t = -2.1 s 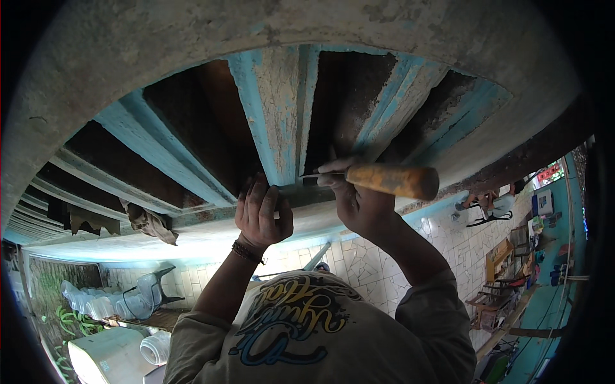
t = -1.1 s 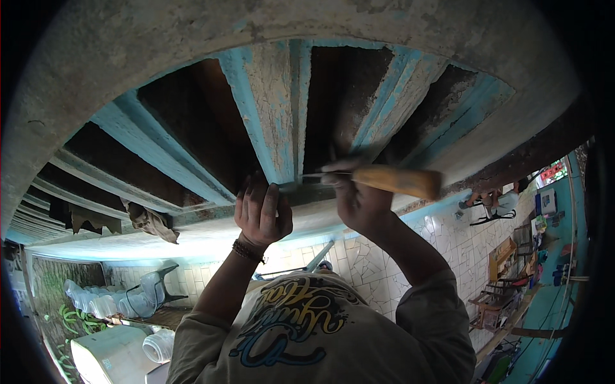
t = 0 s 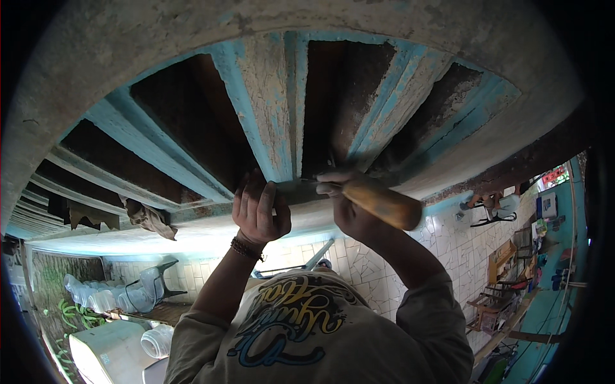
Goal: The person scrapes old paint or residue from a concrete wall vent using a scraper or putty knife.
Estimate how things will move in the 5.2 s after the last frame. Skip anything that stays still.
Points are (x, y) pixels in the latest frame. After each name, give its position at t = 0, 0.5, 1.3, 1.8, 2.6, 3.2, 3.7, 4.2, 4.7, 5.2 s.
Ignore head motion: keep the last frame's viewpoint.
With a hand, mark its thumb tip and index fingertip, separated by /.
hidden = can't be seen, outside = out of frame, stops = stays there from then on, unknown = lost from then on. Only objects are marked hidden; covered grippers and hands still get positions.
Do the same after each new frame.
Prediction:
putty knife with wooden handle: (354, 190) (355, 196) (376, 208) (376, 208) (383, 215) (379, 217) (312, 234) (301, 226) (434, 203) (398, 193)
right hand: (323, 195)/(320, 185) (324, 198)/(323, 195) (354, 196)/(358, 200) (351, 198)/(351, 191) (350, 203)/(353, 197) (348, 200)/(352, 195) (305, 222)/(302, 198) (309, 218)/(309, 204) (408, 192)/(405, 185) (364, 186)/(362, 185)

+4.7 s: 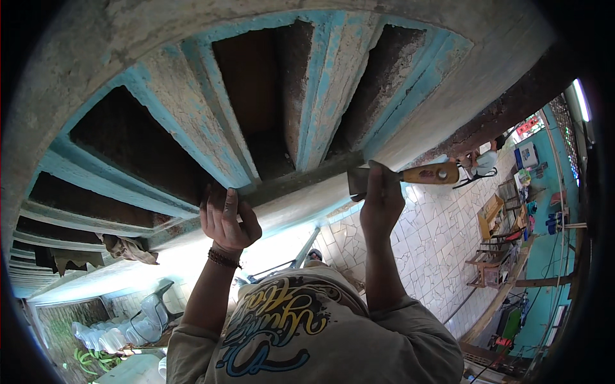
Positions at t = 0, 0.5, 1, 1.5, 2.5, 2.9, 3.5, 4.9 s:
putty knife with wooden handle: (405, 176) (363, 173) (327, 188) (308, 229) (316, 245) (322, 237) (328, 234) (462, 132)
left hand: (236, 205)/(231, 188) (237, 202)/(230, 190) (235, 203)/(236, 200) stops
right hand: (375, 170)/(370, 164) (327, 174)/(325, 172) (304, 186)/(304, 180) (292, 210)/(289, 199) (298, 221)/(290, 210) (308, 208)/(304, 198) (310, 200)/(308, 178) (374, 114)/(356, 94)

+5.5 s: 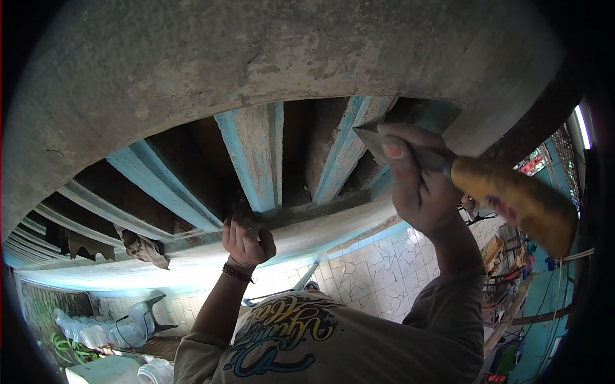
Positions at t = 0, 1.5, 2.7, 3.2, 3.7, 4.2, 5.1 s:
putty knife with wooden handle: (459, 172) (453, 189) (445, 171) (445, 171) (431, 185) (418, 191) (400, 200)
left hand: (254, 225)/(257, 222) (259, 222)/(258, 205) stops
right hand: (390, 150)/(380, 137) (386, 153)/(381, 136) (386, 168)/(381, 151) (386, 163)/(385, 152) (380, 177)/(379, 170) (374, 180)/(369, 172) (353, 189)/(353, 174)

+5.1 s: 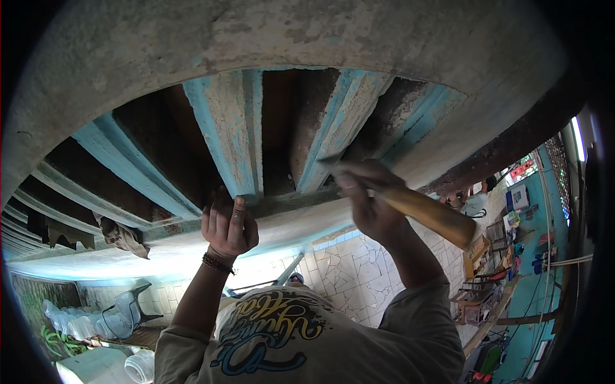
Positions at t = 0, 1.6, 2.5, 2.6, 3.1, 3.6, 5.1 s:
putty knife with wooden handle: (391, 194) (452, 181) (424, 174) (369, 193) (336, 208) (333, 211) (365, 197)
right hand: (341, 180)/(341, 163) (375, 144)/(364, 115) (331, 169)/(328, 143) (326, 183)/(322, 166) (306, 194)/(304, 182) (310, 196)/(308, 180) (312, 179)/(308, 160)

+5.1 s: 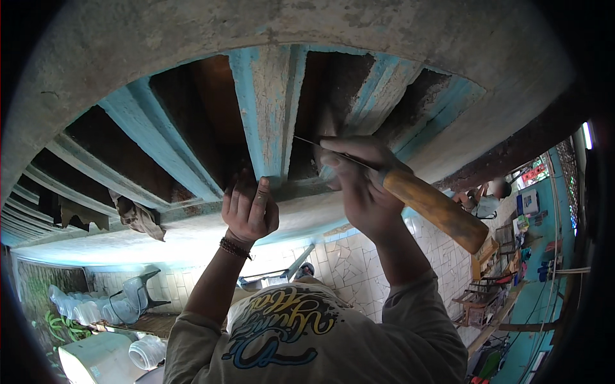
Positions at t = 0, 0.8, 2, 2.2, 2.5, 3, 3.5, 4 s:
putty knife with wooden handle: (392, 180) (386, 152) (369, 164) (357, 167) (352, 171) (326, 176) (357, 220) (284, 257)
left hand: (261, 197)/(264, 175) (264, 196)/(266, 175) (262, 197)/(265, 175) (262, 196)/(266, 174) (262, 198)/(266, 176) (261, 195)/(264, 175) (262, 199)/(262, 177) (252, 209)/(263, 201)
right hand: (342, 161)/(339, 142) (325, 151)/(322, 144) (316, 161)/(316, 154) (312, 165)/(310, 159) (306, 172)/(305, 168) (300, 180)/(302, 176) (309, 202)/(311, 177) (275, 239)/(276, 222)

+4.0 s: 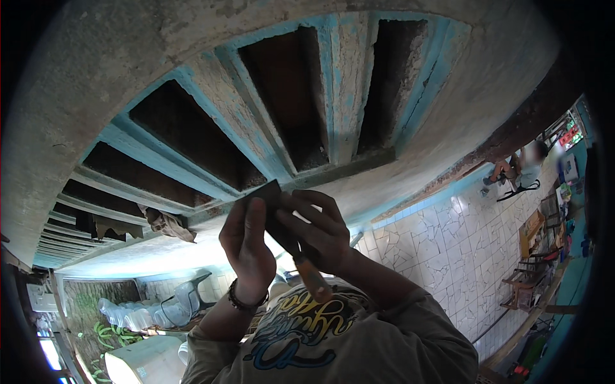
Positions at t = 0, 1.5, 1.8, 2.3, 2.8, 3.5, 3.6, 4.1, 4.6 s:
putty knife with wooden handle: (293, 249) (283, 169) (283, 167) (279, 172) (270, 171) (303, 205) (298, 202) (300, 207) (292, 204)
left hand: (255, 205)/(267, 196) (274, 151)/(278, 148) (267, 136)/(278, 137) (258, 125)/(265, 125) (254, 128)/(265, 129) (298, 188)/(299, 192) (288, 179)/(293, 186) (291, 190)/(293, 193) (284, 181)/(290, 189)
right hand: (288, 231)/(282, 215) (301, 203)/(289, 163) (300, 199)/(290, 155) (288, 195)/(282, 146) (289, 196)/(281, 152) (310, 216)/(305, 193) (305, 218)/(301, 194) (306, 220)/(300, 199) (300, 220)/(295, 197)

